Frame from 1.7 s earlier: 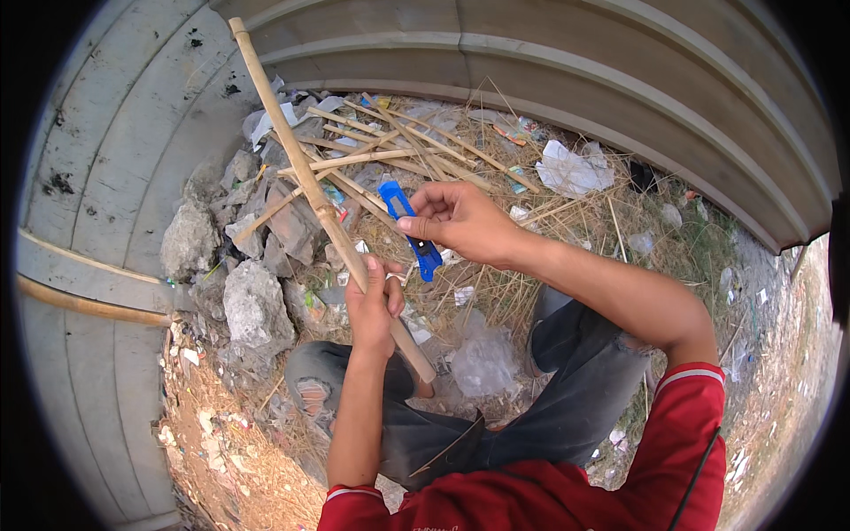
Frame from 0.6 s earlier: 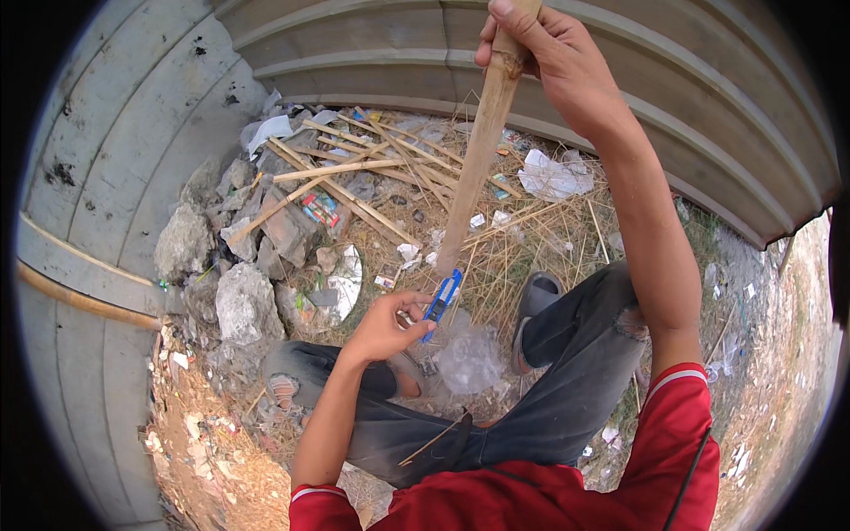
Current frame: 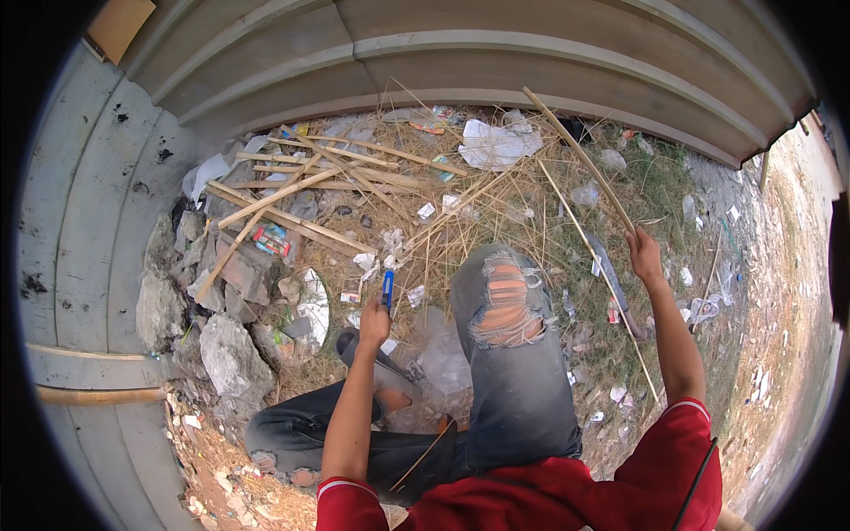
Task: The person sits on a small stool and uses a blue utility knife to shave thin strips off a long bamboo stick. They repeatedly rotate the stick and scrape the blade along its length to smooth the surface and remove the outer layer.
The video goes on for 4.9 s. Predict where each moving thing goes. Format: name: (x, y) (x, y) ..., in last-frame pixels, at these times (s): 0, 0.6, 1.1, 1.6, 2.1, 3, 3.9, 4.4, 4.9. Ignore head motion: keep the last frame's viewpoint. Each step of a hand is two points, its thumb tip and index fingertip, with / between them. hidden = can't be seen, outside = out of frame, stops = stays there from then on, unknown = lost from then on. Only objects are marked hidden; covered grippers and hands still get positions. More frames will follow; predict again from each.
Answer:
blue utility knife: (388, 291) (391, 308) stops
long split bamboo stick: (604, 186) (607, 226) stops
machete with wooden handle: (611, 281) (611, 281) (532, 239) (462, 207) (454, 314) (460, 323) (451, 317) (455, 316) (467, 327)
left hand: (382, 300)/(381, 305) (382, 324)/(383, 331) (394, 319)/(387, 326) (395, 321)/(393, 322) stops
right hand: (627, 235)/(635, 235) (624, 323)/(633, 316) (678, 282)/(688, 288) (500, 295)/(505, 280) (472, 347)/(480, 337) (468, 345)/(476, 336) (464, 343)/(471, 332) stops

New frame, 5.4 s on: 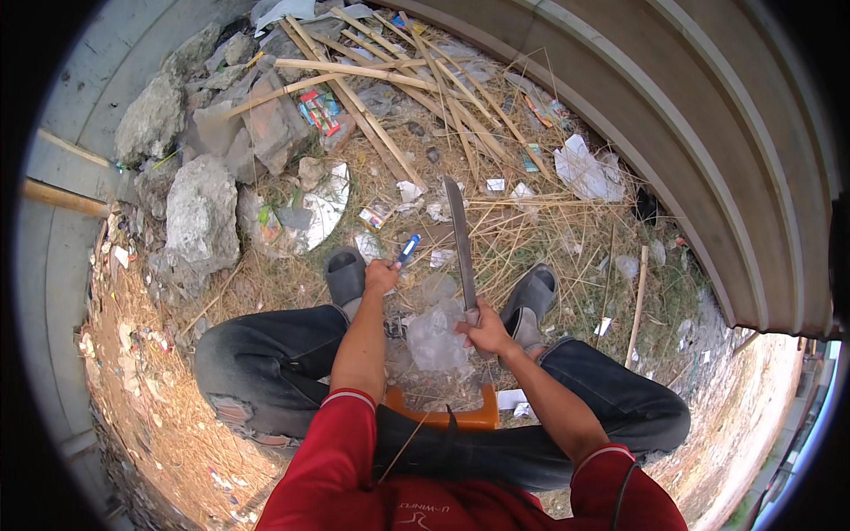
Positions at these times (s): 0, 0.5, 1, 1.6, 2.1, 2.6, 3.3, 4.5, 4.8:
blue utility knife: (406, 251) (408, 251) (404, 250) (407, 250) (406, 249) (408, 247) (407, 250) (406, 216) (405, 202)
machete with wooden handle: (466, 265) (466, 279) (457, 271) (451, 288) (451, 287) (463, 269) (466, 256) (471, 276) (460, 260)
left hand: (399, 266)/(394, 268) (399, 264)/(394, 268) (398, 265)/(392, 270) (398, 265)/(392, 270) (400, 260)/(390, 264) (401, 266)/(390, 270) (401, 261)/(390, 267) (401, 222)/(396, 241) (404, 215)/(405, 225)
right hand: (459, 316)/(472, 310) (464, 329)/(474, 323) (459, 325)/(468, 320) (462, 333)/(470, 327) (461, 326)/(469, 320) (461, 323)/(468, 318) (471, 304)/(481, 293) (475, 307)/(486, 296) (466, 318)/(474, 300)

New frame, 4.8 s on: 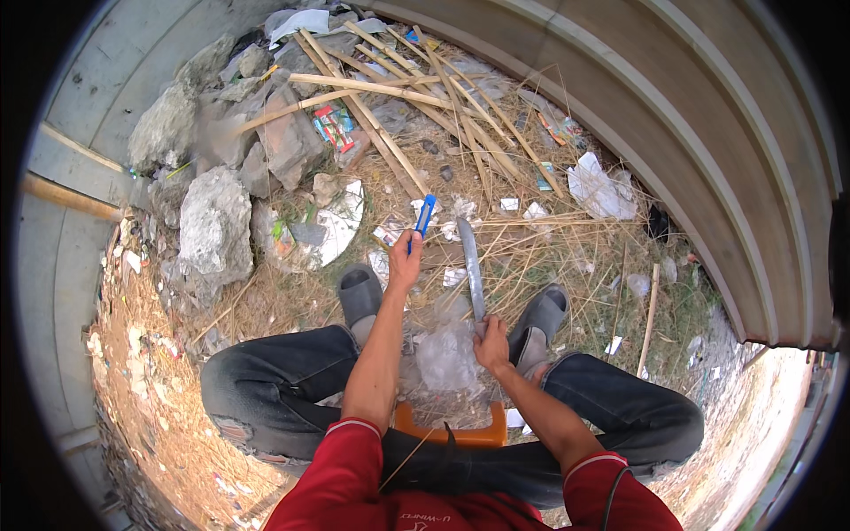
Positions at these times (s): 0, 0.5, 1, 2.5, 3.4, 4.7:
blue utility knife: (421, 220) (415, 226) (365, 231) (369, 254) (565, 226) (302, 219)
machete with wooden handle: (474, 279) (474, 271) (470, 259) (477, 293) stops
left hand: (420, 233)/(420, 244) (416, 231)/(403, 251) (367, 239)/(369, 255) (368, 256)/(366, 278) (550, 231)/(541, 258) (291, 221)/(313, 258)
right hand: (479, 337)/(488, 319) (461, 321)/(467, 304) (455, 285)/(459, 276) (516, 117)/(515, 115) (647, 313)/(651, 311) (616, 376)/(629, 370)

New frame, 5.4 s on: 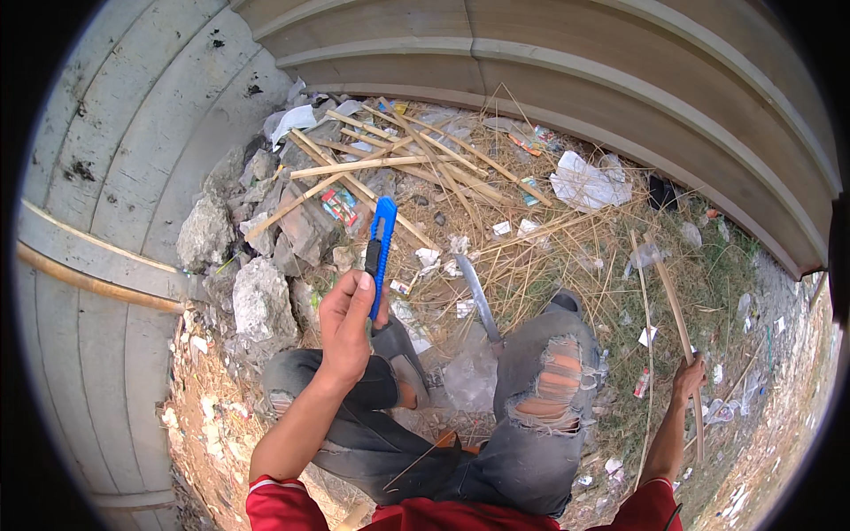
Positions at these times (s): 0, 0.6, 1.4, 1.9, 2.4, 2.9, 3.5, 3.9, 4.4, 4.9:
blue utility knife: (379, 252) (337, 275) (359, 279) (367, 266) (372, 264) (383, 270) (399, 212) (394, 256) (392, 280) (425, 238)
long split bamboo stick: (685, 339) (640, 58) (333, 131) (306, 138) (335, 258) (392, 297) (380, 257) (369, 249) (378, 253) (389, 291)
left hand: (361, 277)/(380, 292) (332, 305)/(349, 282) (357, 302)/(382, 299) (357, 281)/(394, 271) (387, 287)/(397, 281) (360, 368)/(365, 351) (379, 287)/(374, 254) (370, 288)/(365, 255) (377, 294)/(373, 265) (396, 311)/(392, 282)
right hand: (687, 359)/(696, 353) (707, 178)/(715, 164) (455, 203)/(459, 182) (423, 189)/(429, 168) (363, 280)/(368, 260) (387, 291)/(401, 268) (398, 232)/(418, 220) (389, 274)/(411, 258) (389, 294)/(409, 273) (416, 250)/(443, 239)

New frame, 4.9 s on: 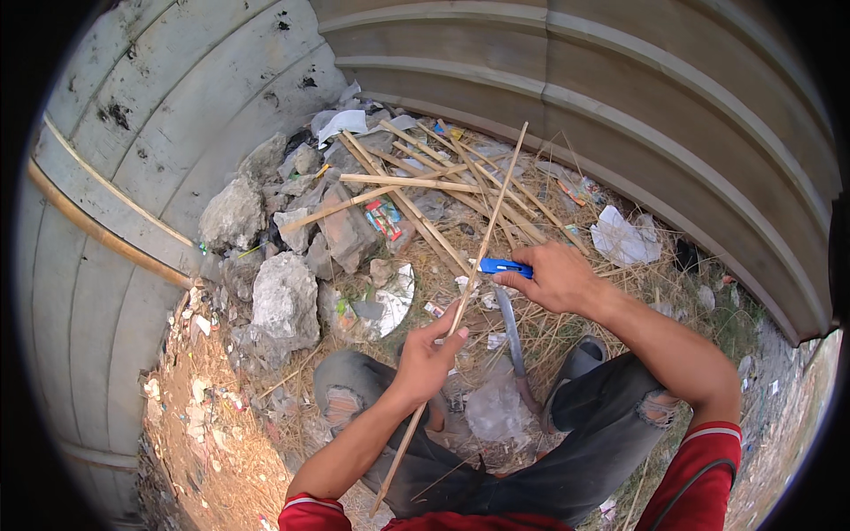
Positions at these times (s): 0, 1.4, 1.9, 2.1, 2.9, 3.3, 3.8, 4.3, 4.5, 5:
blue utility knife: (509, 268) (527, 272) (540, 239) (540, 226) (532, 232) stops
long split bamboo stick: (460, 312) (479, 307) (419, 284) (416, 281) (426, 280) stops
left hand: (465, 332)/(461, 304) (470, 339)/(470, 315) (418, 320)/(427, 302) (418, 317)/(429, 315) (427, 315)/(436, 297) stops
right hand: (502, 278)/(521, 272) (538, 283)/(548, 274) (542, 256)/(540, 245) (542, 248)/(527, 216) (545, 251)/(524, 213) (535, 244)/(522, 215) (536, 241)/(527, 219) (538, 250)/(518, 222) stops

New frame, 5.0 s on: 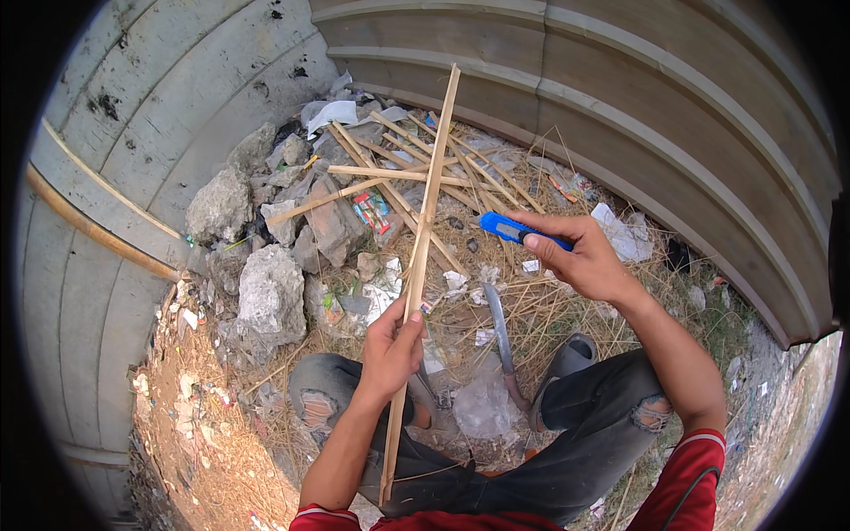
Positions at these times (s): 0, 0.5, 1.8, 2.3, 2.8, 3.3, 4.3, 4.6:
blue utility knife: (525, 234) (522, 232) (547, 342) stops
long split bamboo stick: (416, 281) (411, 285) (392, 298) (380, 304) (370, 298) (366, 299) (407, 313) (416, 312)
machete with wooden handle: (503, 345) (503, 345) (501, 345) (504, 344) (516, 283) (383, 313) (415, 283) (443, 223)
left hand: (418, 316)/(424, 297) (415, 316)/(423, 301) (400, 339)/(394, 300) (387, 333)/(392, 303) (378, 332)/(382, 302) (375, 323)/(382, 329) (399, 356)/(408, 339) (408, 351)/(417, 331)
right hand: (527, 245)/(510, 218) (544, 240)/(516, 210) (511, 384)/(526, 362) (504, 387)/(521, 372) (536, 308)/(546, 327) (434, 344)/(472, 322) (474, 278)/(510, 263) (489, 257)/(527, 250)

